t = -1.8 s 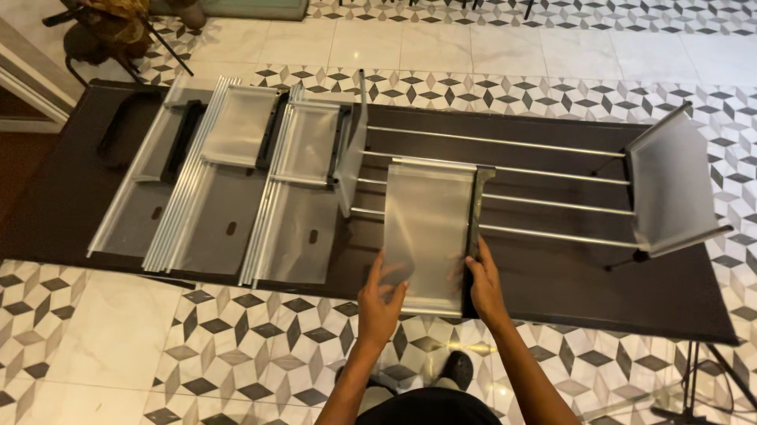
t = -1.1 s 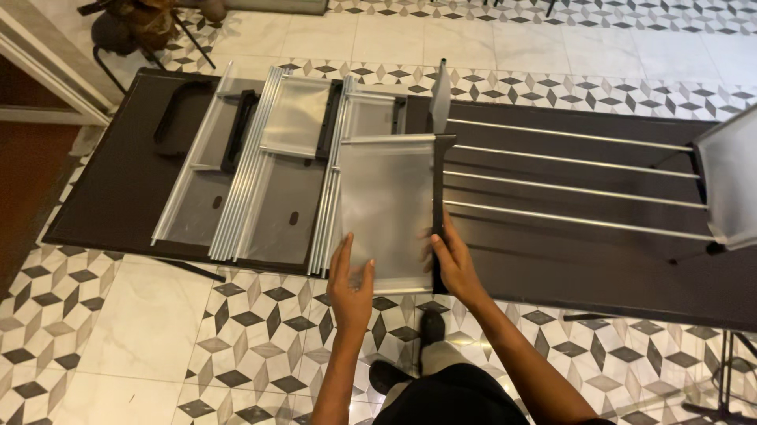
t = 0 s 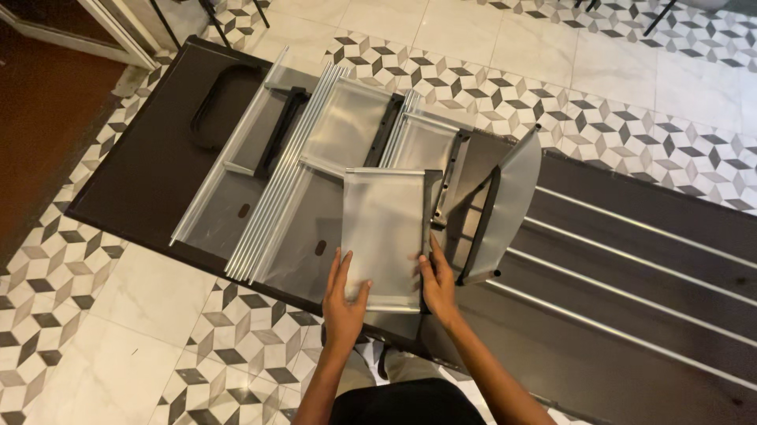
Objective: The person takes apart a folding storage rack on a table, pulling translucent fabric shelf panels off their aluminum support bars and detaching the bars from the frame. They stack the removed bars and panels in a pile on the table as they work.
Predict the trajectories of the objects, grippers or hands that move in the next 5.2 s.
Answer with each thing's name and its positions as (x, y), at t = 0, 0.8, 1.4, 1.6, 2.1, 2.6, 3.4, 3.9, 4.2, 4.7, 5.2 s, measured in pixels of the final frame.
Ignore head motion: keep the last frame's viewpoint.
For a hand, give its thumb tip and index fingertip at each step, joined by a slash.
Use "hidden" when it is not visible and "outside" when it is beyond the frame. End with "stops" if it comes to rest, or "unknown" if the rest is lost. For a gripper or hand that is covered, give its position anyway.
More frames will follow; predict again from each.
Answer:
translucent panel with black end bracket: (386, 240) (395, 184) (390, 173) (402, 159) (417, 153) (418, 156) (415, 160) (414, 156) (411, 168) stops
left hand: (368, 281)/(349, 251) (361, 197)/(356, 176) (355, 186)/(352, 167) (373, 194)/(371, 170) (399, 193)/(395, 160) (397, 197)/(393, 165) (397, 200)/(394, 166) (391, 214)/(388, 180) (386, 232)/(384, 197) (396, 237)/(395, 200) (451, 291)/(450, 246)
right hand: (421, 260)/(431, 235) (394, 242)/(405, 218) (385, 242)/(400, 238) (401, 229)/(414, 226) (420, 211)/(431, 208) (418, 215)/(430, 213) (418, 218)/(431, 213) (412, 224)/(427, 213) (406, 232)/(419, 216) (399, 231)/(412, 211) (466, 301)/(478, 276)

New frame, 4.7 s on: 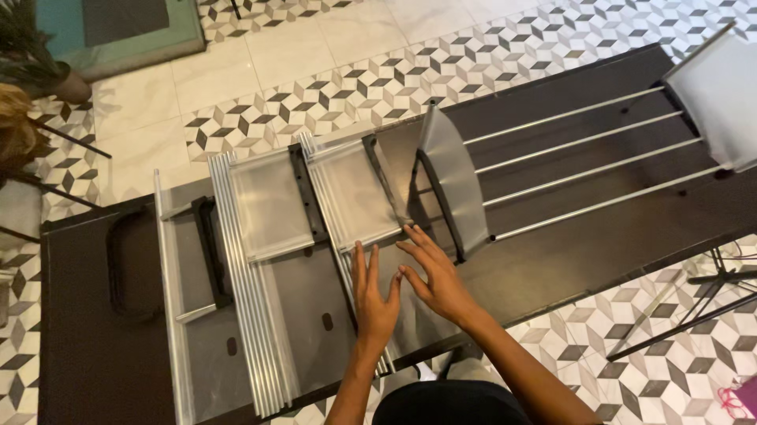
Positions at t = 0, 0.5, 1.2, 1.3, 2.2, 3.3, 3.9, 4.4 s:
aluminum support bar: (609, 204) (609, 204) (609, 204) (609, 204) (609, 204) (609, 204) (609, 204) (622, 183)
rack frame with bars and translucent end panels: (582, 161) (582, 161) (582, 161) (582, 161) (582, 161) (582, 161) (582, 161) (592, 138)
left hand: (400, 273)/(375, 244) (488, 288)/(461, 255) (556, 316)/(538, 284) (556, 305)/(538, 272) (557, 229)/(539, 202) (564, 233)/(542, 212) (496, 254)/(471, 251) (474, 234)/(459, 225)
right hand: (402, 269)/(399, 244) (514, 292)/(509, 265) (584, 302)/(578, 282) (584, 294)/(580, 274) (588, 217)/(590, 195) (600, 204)/(592, 188) (563, 213)/(558, 206) (557, 204)/(553, 197)

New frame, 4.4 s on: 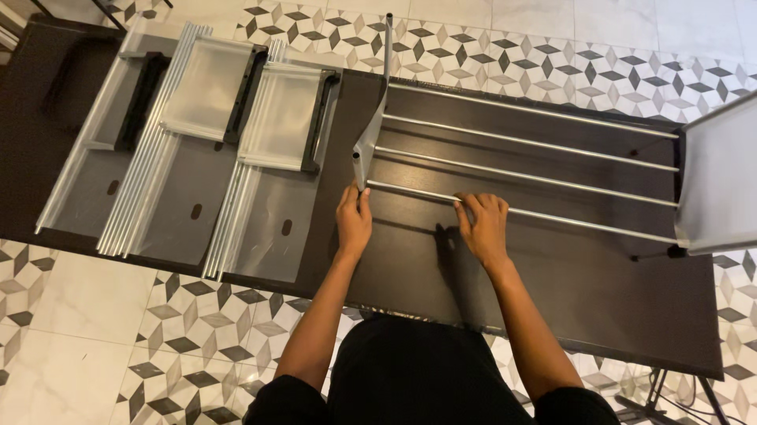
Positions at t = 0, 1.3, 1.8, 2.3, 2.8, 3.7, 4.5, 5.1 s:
aluminum support bar: (520, 213) (518, 201) (519, 202) (524, 197) (525, 201) (538, 212) stops
rack frame with bars and translucent end panels: (529, 159) (526, 147) (528, 147) (529, 141) (531, 145) (538, 155) stops
left hand: (366, 190)/(360, 176) (359, 166)/(367, 161) (359, 166)/(368, 165) (365, 171)/(364, 156) (365, 175)/(368, 166) (453, 235)/(445, 199) (536, 248)/(541, 210) (642, 247)/(651, 220)
right hand: (457, 204)/(458, 196) (370, 170)/(374, 165) (371, 169)/(370, 162) (371, 182)/(378, 170) (388, 194)/(387, 177) (493, 224)/(495, 198) (601, 246)/(614, 226) (714, 241)/(740, 232)

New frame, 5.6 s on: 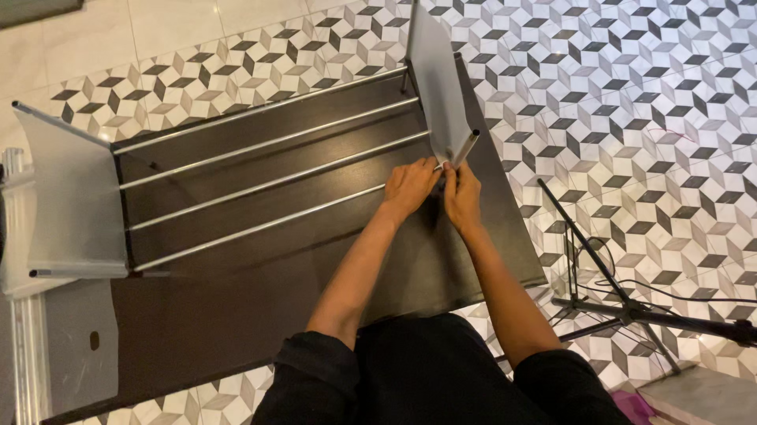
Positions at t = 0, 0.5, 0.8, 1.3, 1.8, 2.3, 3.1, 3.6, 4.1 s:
left hand: (438, 171)/(430, 168) (442, 170)/(433, 169) (442, 172)/(436, 170) (444, 173)/(434, 172) (447, 172)/(442, 177) (446, 176)/(430, 178) (443, 176)/(433, 175) (447, 183)/(436, 181) (441, 182)/(433, 183)

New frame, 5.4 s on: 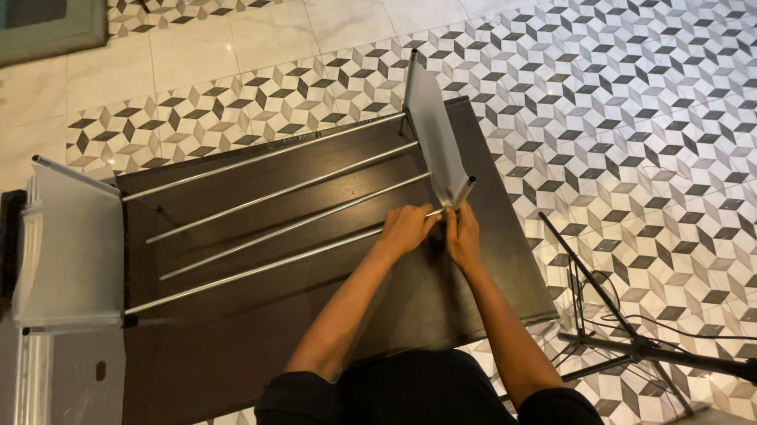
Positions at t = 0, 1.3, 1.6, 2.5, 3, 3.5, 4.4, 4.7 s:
aluminum support bar: (290, 260) (338, 283) (334, 293) (239, 299) (121, 285) outside (15, 243) (29, 278)
rack frame with bars and translucent end panels: (284, 209) (275, 193) stops
left hand: (439, 216)/(430, 214) (408, 268)/(405, 259) (396, 282)/(396, 273) (295, 319)/(284, 301) (213, 400)/(168, 383) (144, 414)/(150, 405) (112, 313)/(98, 300) (46, 307)/(42, 303)
right hand: (450, 205)/(451, 188) (462, 248)/(466, 235) (421, 275)/(417, 265) (385, 297)/(388, 293) (287, 356)/(293, 360) (198, 400)/(209, 388) (162, 354)/(176, 358) (132, 328)/(144, 318)

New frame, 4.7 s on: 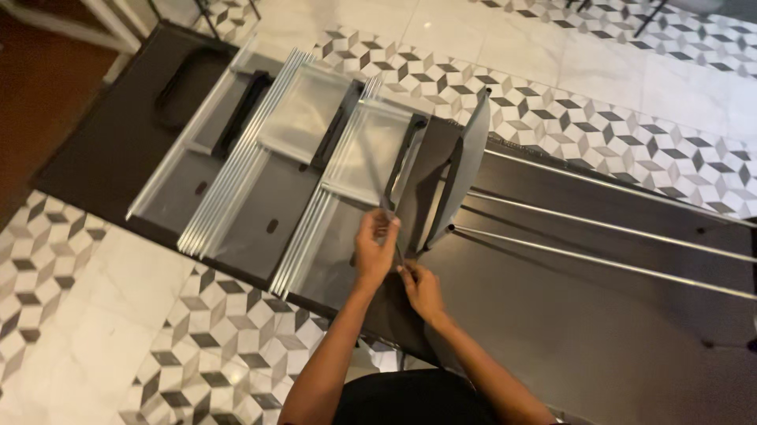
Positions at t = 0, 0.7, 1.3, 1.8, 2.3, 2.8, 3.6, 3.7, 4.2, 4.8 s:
aluminum support bar: (376, 183) (328, 240) (346, 151) (420, 207) (412, 208) (407, 208) (401, 221) stops
left hand: (396, 220)/(388, 213) (338, 230)/(353, 226) (328, 177)/(327, 144) (372, 276)/(377, 253) (369, 273)/(375, 253) (369, 277)/(376, 251) (372, 282)/(375, 258) (372, 283)/(376, 259) (451, 336)/(451, 305) (514, 388)/(511, 355)
right hand: (400, 266)/(404, 261) (378, 182)/(387, 166) (347, 233)/(352, 242) (395, 239)/(403, 250) (386, 253)/(399, 252) (382, 253)/(393, 250) (404, 297)/(411, 284) (409, 306)/(417, 289) (496, 355)/(506, 336) (564, 398)/(573, 378)

